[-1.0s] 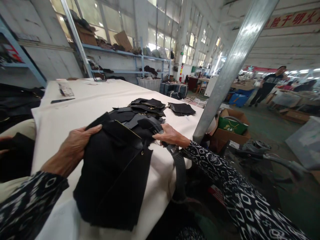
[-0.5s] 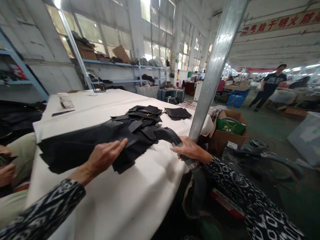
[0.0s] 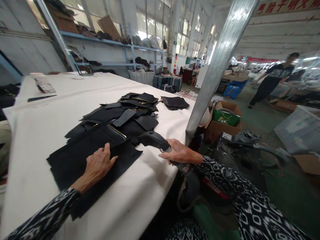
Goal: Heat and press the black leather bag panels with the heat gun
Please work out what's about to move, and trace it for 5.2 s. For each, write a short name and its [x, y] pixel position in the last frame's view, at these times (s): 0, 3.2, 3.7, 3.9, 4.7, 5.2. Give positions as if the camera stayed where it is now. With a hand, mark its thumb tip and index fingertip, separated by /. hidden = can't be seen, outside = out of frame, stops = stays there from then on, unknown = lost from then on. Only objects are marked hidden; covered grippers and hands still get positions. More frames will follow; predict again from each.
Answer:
dark gray heat gun with hose: [158, 141] [154, 128] [153, 135] [155, 135] [140, 146] [118, 141]
black leather zippered bag panel: [93, 163] hidden [69, 110] stops
black leather zippered bag panel: hidden [113, 113] [113, 113] [113, 114] [120, 145] [115, 137]
right hand: [161, 156]/[165, 153] [158, 143]/[163, 140] [155, 148]/[158, 145] [157, 148]/[161, 144] [146, 161]/[146, 156] [125, 158]/[129, 152]

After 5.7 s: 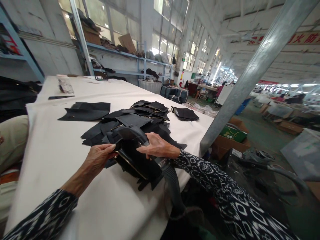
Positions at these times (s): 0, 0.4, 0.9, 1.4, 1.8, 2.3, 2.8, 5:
dark gray heat gun with hose: [135, 135] [136, 136] [157, 149] [156, 192] [150, 185] [154, 185] [160, 165] [201, 134]
black leather zippered bag panel: [142, 148] [142, 148] [139, 155] [141, 156] [139, 156] [138, 156] [141, 152] hidden
left hand: [121, 146]/[118, 149] [124, 148]/[121, 151] [109, 155]/[103, 160] [130, 178]/[122, 184] [135, 181]/[123, 185] [132, 176]/[123, 180] [121, 147]/[119, 153] unknown
right hand: [137, 151]/[146, 148] [140, 152]/[146, 150] [162, 165]/[167, 161] [168, 214]/[170, 200] [161, 206]/[164, 196] [164, 205]/[168, 196] [167, 185]/[171, 177] [202, 150]/[206, 149]

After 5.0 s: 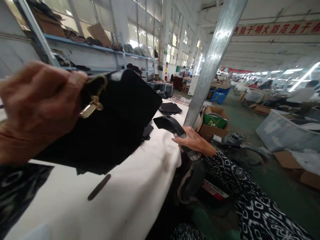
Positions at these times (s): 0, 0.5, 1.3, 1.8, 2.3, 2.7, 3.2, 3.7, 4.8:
dark gray heat gun with hose: [171, 125] [173, 151] [150, 161] [154, 150] [119, 164] [113, 161] [90, 163] [94, 169] [128, 145]
black leather zippered bag panel: hidden hidden [106, 151] [108, 151] [110, 148] [108, 147] [107, 145] [106, 147] [115, 154]
right hand: [173, 140]/[177, 139] [181, 168]/[183, 164] [157, 174]/[162, 170] [161, 164]/[164, 159] [128, 178]/[134, 170] [122, 176]/[129, 169] [102, 174]/[108, 170] [108, 177]/[114, 170] [134, 160]/[140, 155]

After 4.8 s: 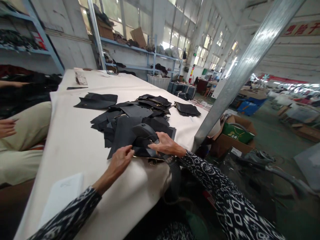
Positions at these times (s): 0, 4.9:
dark gray heat gun with hose: [146, 132] [176, 135]
left hand: [135, 152]/[134, 147] [156, 145]/[155, 145]
right hand: [149, 147]/[155, 144] [175, 146]/[179, 148]

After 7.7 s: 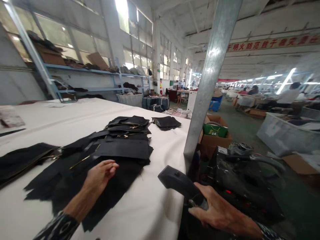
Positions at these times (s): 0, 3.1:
dark gray heat gun with hose: [180, 183] outside
black leather zippered bag panel: [120, 149] outside
left hand: [117, 160]/[114, 161] outside
right hand: [192, 209]/[190, 202] outside

